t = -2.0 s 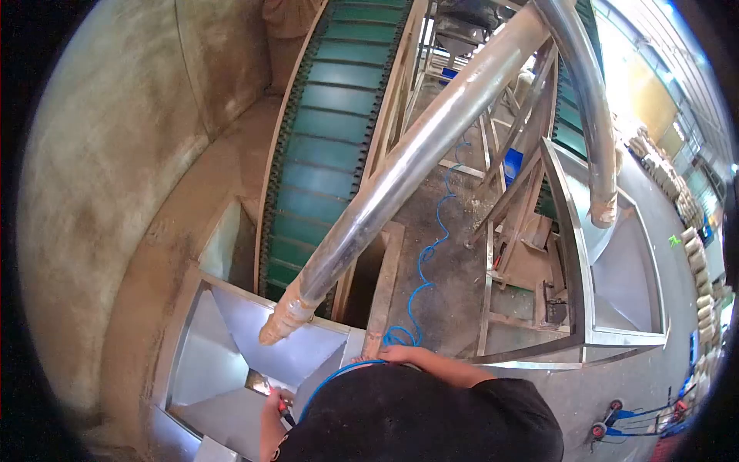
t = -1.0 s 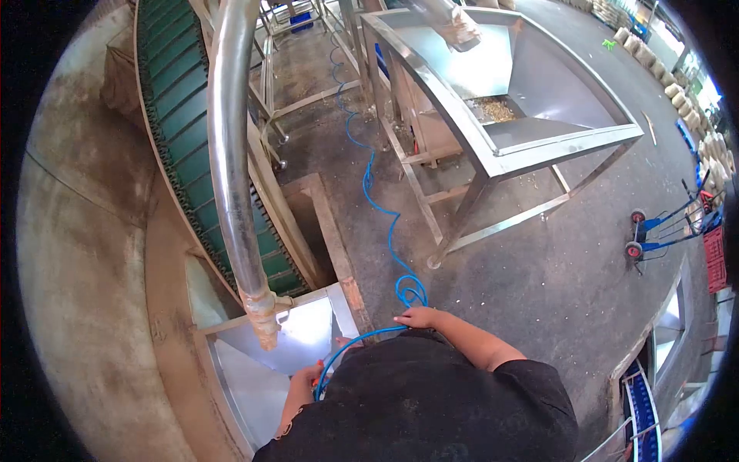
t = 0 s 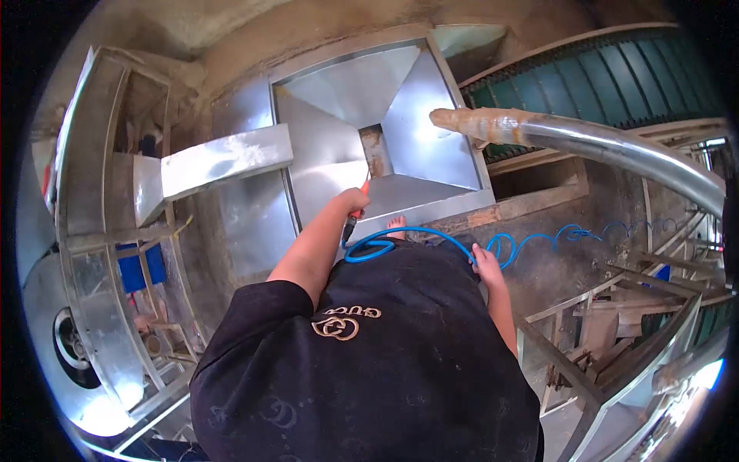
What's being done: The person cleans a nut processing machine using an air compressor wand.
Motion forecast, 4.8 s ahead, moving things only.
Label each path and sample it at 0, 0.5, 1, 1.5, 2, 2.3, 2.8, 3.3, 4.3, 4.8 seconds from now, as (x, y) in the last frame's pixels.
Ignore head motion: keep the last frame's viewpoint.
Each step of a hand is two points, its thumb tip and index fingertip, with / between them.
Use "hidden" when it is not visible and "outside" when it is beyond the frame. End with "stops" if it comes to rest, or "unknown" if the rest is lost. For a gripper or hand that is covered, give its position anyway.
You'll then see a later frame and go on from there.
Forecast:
orange air blow gun with long metal nozzle: (365, 187) (333, 201) (299, 157) (384, 163) (369, 163) (361, 163) (349, 163) (363, 204) (389, 181) (319, 181)
left hand: (366, 203)/(364, 209) (339, 208)/(337, 212) (311, 163)/(314, 166) (377, 185)/(373, 190) (360, 220)/(356, 222) (344, 241)/(343, 247) (352, 178)/(349, 180) (361, 214)/(357, 216) (384, 195)/(383, 195) (329, 192)/(328, 196)

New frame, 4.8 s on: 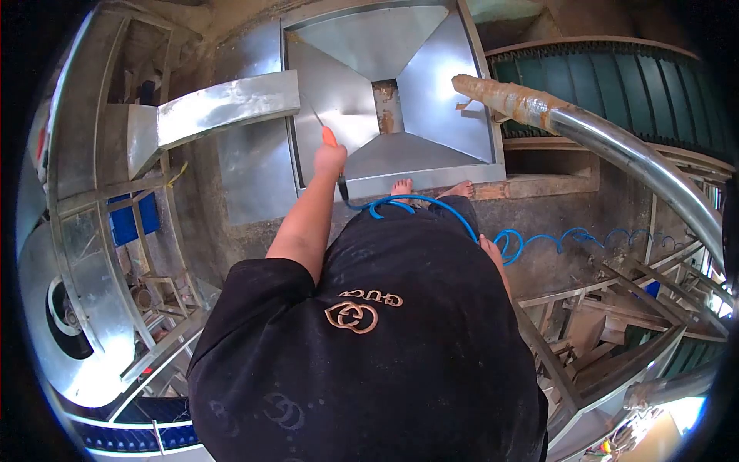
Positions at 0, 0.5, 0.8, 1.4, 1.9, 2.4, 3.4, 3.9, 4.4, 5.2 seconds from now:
orange air blow gun with long metal nozzle: (329, 137) (411, 132) (466, 186) (481, 241) (486, 237) (481, 234) (506, 248) (489, 236) (456, 226) (413, 213)
blue coiled air hose: (508, 246) (509, 239) (503, 207) (488, 202) (482, 194) (526, 201) (550, 250) (553, 262) (537, 157) (539, 204)
left hand: (340, 150)/(338, 155) (406, 150)/(410, 138) (443, 199)/(463, 186) (451, 248)/(472, 246) (452, 245)/(469, 243) (458, 245)/(482, 243) (456, 226)/(466, 227) (473, 242)/(476, 246) (407, 165)/(405, 158) (417, 229)/(416, 214)
right hand: (483, 234)/(478, 247) (490, 231)/(482, 242) (632, 278)/(626, 244) (692, 320)/(672, 316) (698, 313)/(678, 322) (685, 348)/(669, 343) (675, 313)/(655, 313) (597, 397)/(581, 392) (434, 316)/(430, 318) (459, 323)/(450, 323)

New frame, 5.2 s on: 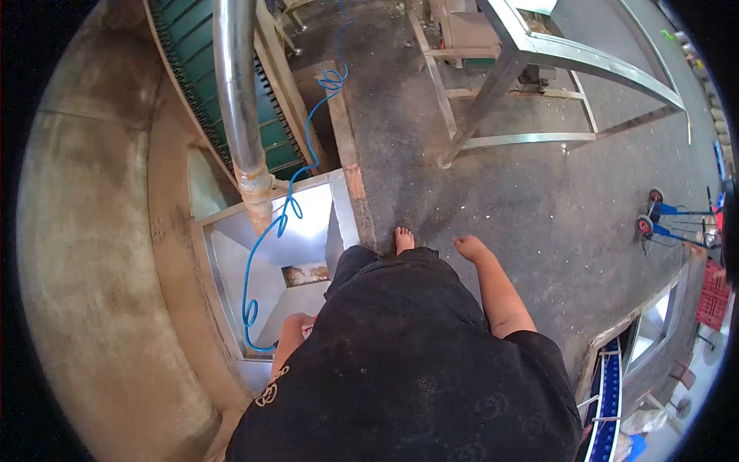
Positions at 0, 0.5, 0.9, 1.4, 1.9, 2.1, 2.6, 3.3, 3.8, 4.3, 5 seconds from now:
orange air blow gun with long metal nozzle: (307, 330) (318, 279) (297, 250) (270, 128) outside outside outside outside outside (575, 3) (568, 0)
blue coiled air hose: (290, 206) (272, 190) (269, 175) (300, 91) outside outside outside outside outside outside outside
left hand: (318, 328)/(312, 324) (316, 290)/(308, 288) (293, 265)/(290, 265) (271, 145)/(274, 144) outside outside outside outside outside (557, 4)/(548, 3) (553, 1)/(542, 1)
right hand: (452, 240)/(459, 244) (464, 260)/(471, 265) (445, 240)/(452, 249) (446, 265)/(452, 276) (476, 200)/(474, 214) (505, 189)/(502, 205) (492, 215)/(490, 231) (503, 180)/(504, 191) (506, 196)/(504, 203) (505, 194)/(502, 209) (500, 198)/(499, 214)

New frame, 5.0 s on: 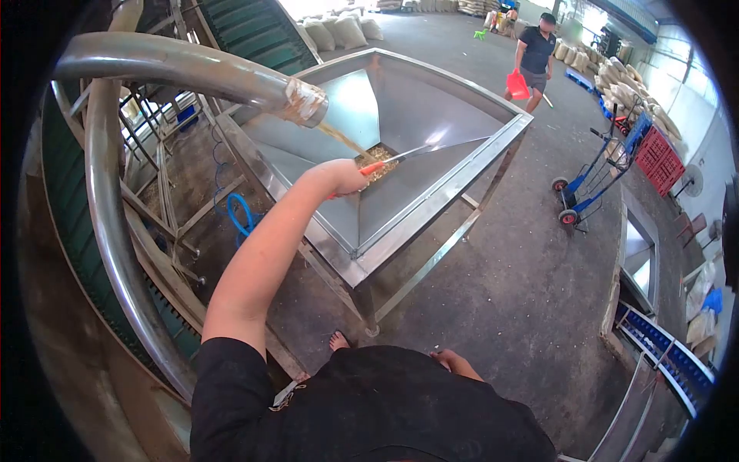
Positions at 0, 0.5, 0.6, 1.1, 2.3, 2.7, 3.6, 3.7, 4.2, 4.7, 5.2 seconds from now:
orange air blow gun with long metal nozzle: (372, 169) (276, 156) (273, 170) (241, 335) outside outside (246, 380) (243, 370) (251, 293) (210, 295) (247, 290)
blue coiled air hose: (240, 214) (183, 248) (237, 268) (273, 333) (338, 440) (326, 419) (269, 315) (266, 311) (264, 301) (223, 282) (216, 315)
left hand: (359, 187)/(351, 190) (270, 173)/(265, 181) (270, 188)/(267, 195) (252, 340)/(248, 340) outside outside (241, 367)/(253, 358) (243, 357)/(248, 349) (230, 363)/(233, 365) (221, 297)/(224, 296) (245, 300)/(244, 305)
right hand: (428, 353)/(435, 362) (435, 349)/(442, 356) (434, 348)/(440, 357) (438, 350)/(445, 359) (406, 388)/(425, 394) (415, 382)/(434, 389) (293, 379)/(282, 361) (285, 379)/(284, 371) (267, 317)/(283, 320) (234, 328)/(243, 332) (302, 278)/(311, 290)

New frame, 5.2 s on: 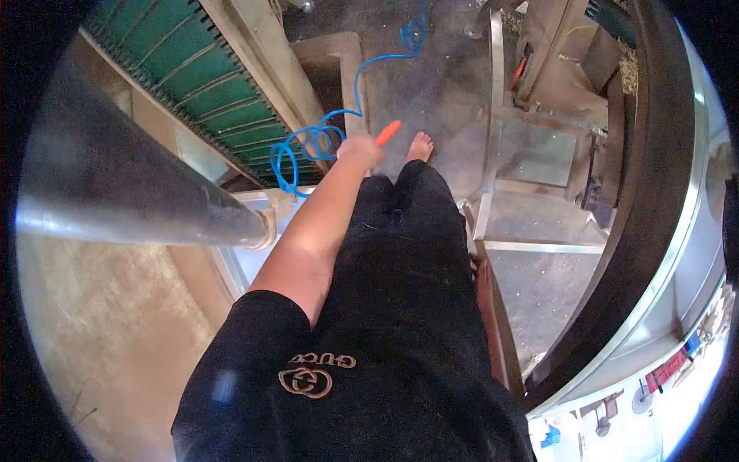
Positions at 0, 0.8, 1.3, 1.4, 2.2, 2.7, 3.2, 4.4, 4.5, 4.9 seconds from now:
orange air blow gun with long metal nozzle: (388, 132) (393, 46) (369, 9) (355, 11) (281, 32) outside hidden outside outside outside
blue coiled air hose: (312, 146) (306, 79) (299, 39) (293, 38) (317, 38) outside outside outside outside outside
left hand: (376, 153)/(368, 148) (380, 66)/(373, 70) (362, 24)/(354, 31) (346, 25)/(339, 31) (281, 42)/(278, 53) outside unknown
right hand: (489, 252)/(480, 242) (490, 189)/(466, 193) (502, 170)/(478, 180) (506, 153)/(482, 159) (480, 56)/(467, 69) outside outside unknown

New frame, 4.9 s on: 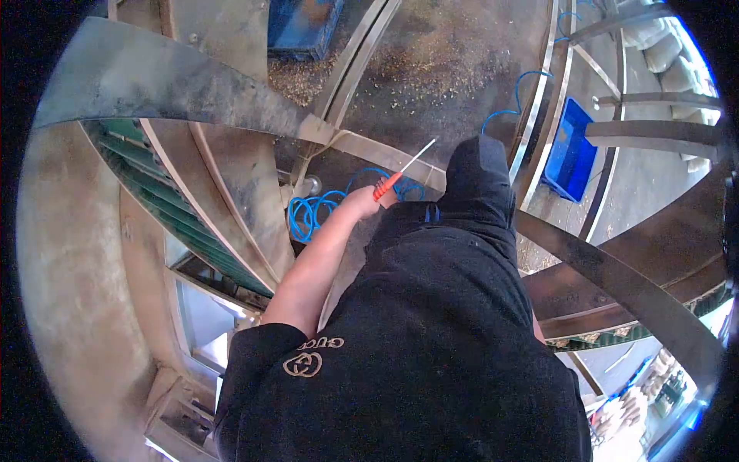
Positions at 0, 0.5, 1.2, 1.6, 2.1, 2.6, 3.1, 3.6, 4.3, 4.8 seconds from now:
orange air blow gun with long metal nozzle: (387, 186) (338, 180) (339, 198) (339, 220) (381, 163) (357, 136) (392, 104) (485, 104) (472, 94) (452, 99)
blue coiled air hose: (314, 214) (344, 236) (304, 236) (343, 248) (331, 214) (388, 187) (429, 161) (395, 98) (420, 138) (431, 170)
left hand: (379, 203)/(375, 203) (343, 199)/(339, 202) (343, 211)/(339, 205) (344, 238)/(340, 236) (392, 175)/(380, 186) (371, 146)/(355, 154) (408, 112)/(395, 123) (478, 110)/(469, 112) (473, 105)/(464, 110) (461, 110)/(455, 116)
right hand: (504, 256)/(497, 255) (577, 202)/(580, 200) (526, 212)/(525, 218) (507, 181)/(508, 186) (502, 145)/(502, 146) (561, 112)/(556, 118) (568, 105)/(566, 112) (565, 129)/(565, 133) (565, 92)/(564, 97) (550, 63)/(549, 65)

